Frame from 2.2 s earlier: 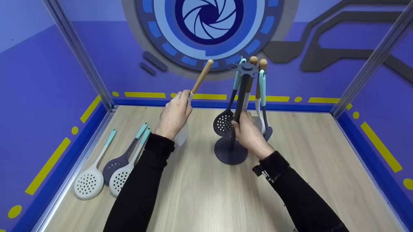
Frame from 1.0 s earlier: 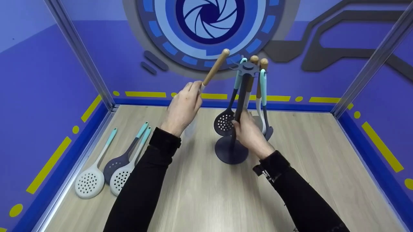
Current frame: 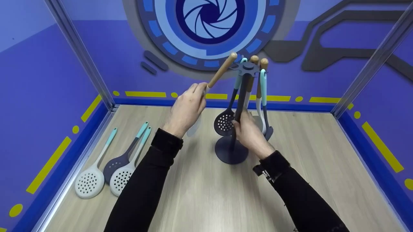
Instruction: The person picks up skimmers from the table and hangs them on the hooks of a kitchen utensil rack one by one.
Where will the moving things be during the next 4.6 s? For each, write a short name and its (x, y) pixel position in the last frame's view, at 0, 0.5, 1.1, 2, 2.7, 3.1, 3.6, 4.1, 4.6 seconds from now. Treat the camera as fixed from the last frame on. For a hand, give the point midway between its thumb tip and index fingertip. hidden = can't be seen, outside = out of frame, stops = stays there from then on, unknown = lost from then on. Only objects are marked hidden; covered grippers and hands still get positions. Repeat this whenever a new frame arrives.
white skimmer with wooden handle: (206, 90) (209, 93) (210, 95) (215, 97) (216, 97) stops
left hand: (209, 93) (211, 95) (212, 97) (217, 100) (217, 101) (216, 103) (210, 106) (199, 112) (190, 117)

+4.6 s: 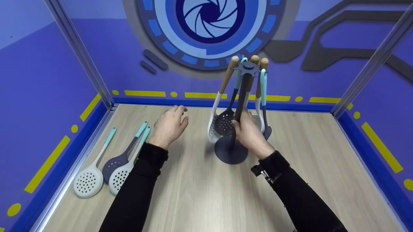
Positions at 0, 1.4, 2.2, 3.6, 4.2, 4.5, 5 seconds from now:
left hand: (190, 116) (158, 129) (149, 136) (146, 147) (145, 145) stops

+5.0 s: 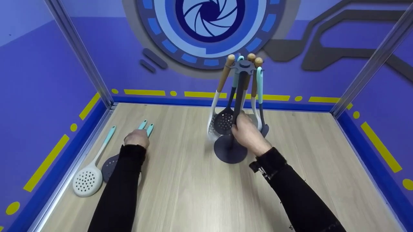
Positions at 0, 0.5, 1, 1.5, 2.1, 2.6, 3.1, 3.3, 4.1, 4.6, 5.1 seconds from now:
light gray skimmer with teal handle: (134, 156) (138, 153) (142, 149) (146, 145) (151, 139) (157, 133) (162, 128) (164, 126) (171, 120) (177, 116) (182, 112)
left hand: (147, 142) (150, 139) (152, 136) (156, 131) (162, 128) (168, 124) (173, 117) (175, 116) (182, 109) (186, 107) (190, 103)

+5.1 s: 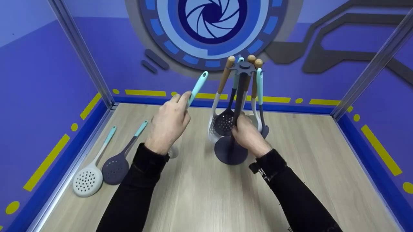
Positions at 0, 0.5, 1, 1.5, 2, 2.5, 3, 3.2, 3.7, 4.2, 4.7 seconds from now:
light gray skimmer with teal handle: (183, 113) (187, 108) (191, 106) (194, 106) (197, 106) (199, 107) (200, 108) (201, 108) (204, 108) (207, 108) (210, 108)
left hand: (191, 103) (195, 100) (198, 98) (202, 98) (205, 99) (207, 99) (208, 99) (209, 99) (212, 100) (214, 101) (216, 102)

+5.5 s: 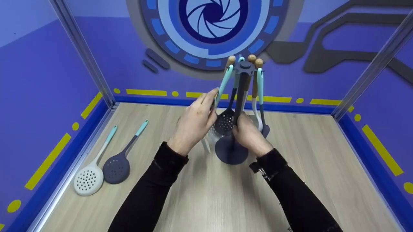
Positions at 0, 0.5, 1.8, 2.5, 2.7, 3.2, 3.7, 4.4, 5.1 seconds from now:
left hand: (219, 102) (219, 101) (210, 109) (197, 114) (193, 116) (186, 119) (178, 121) (168, 124) (159, 125)

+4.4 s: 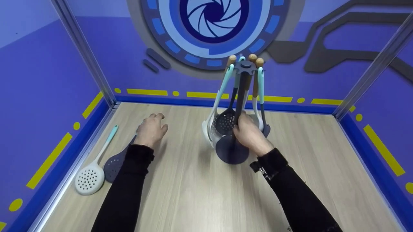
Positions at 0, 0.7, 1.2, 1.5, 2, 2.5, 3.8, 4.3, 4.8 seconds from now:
dark gray skimmer with teal handle: (127, 149) (127, 149) (127, 149) (127, 149) (127, 149) (127, 148) (128, 147) (132, 144) (137, 139)
left hand: (168, 124) (160, 125) (154, 128) (149, 129) (144, 134) (139, 140) (138, 140) (142, 134) (150, 128)

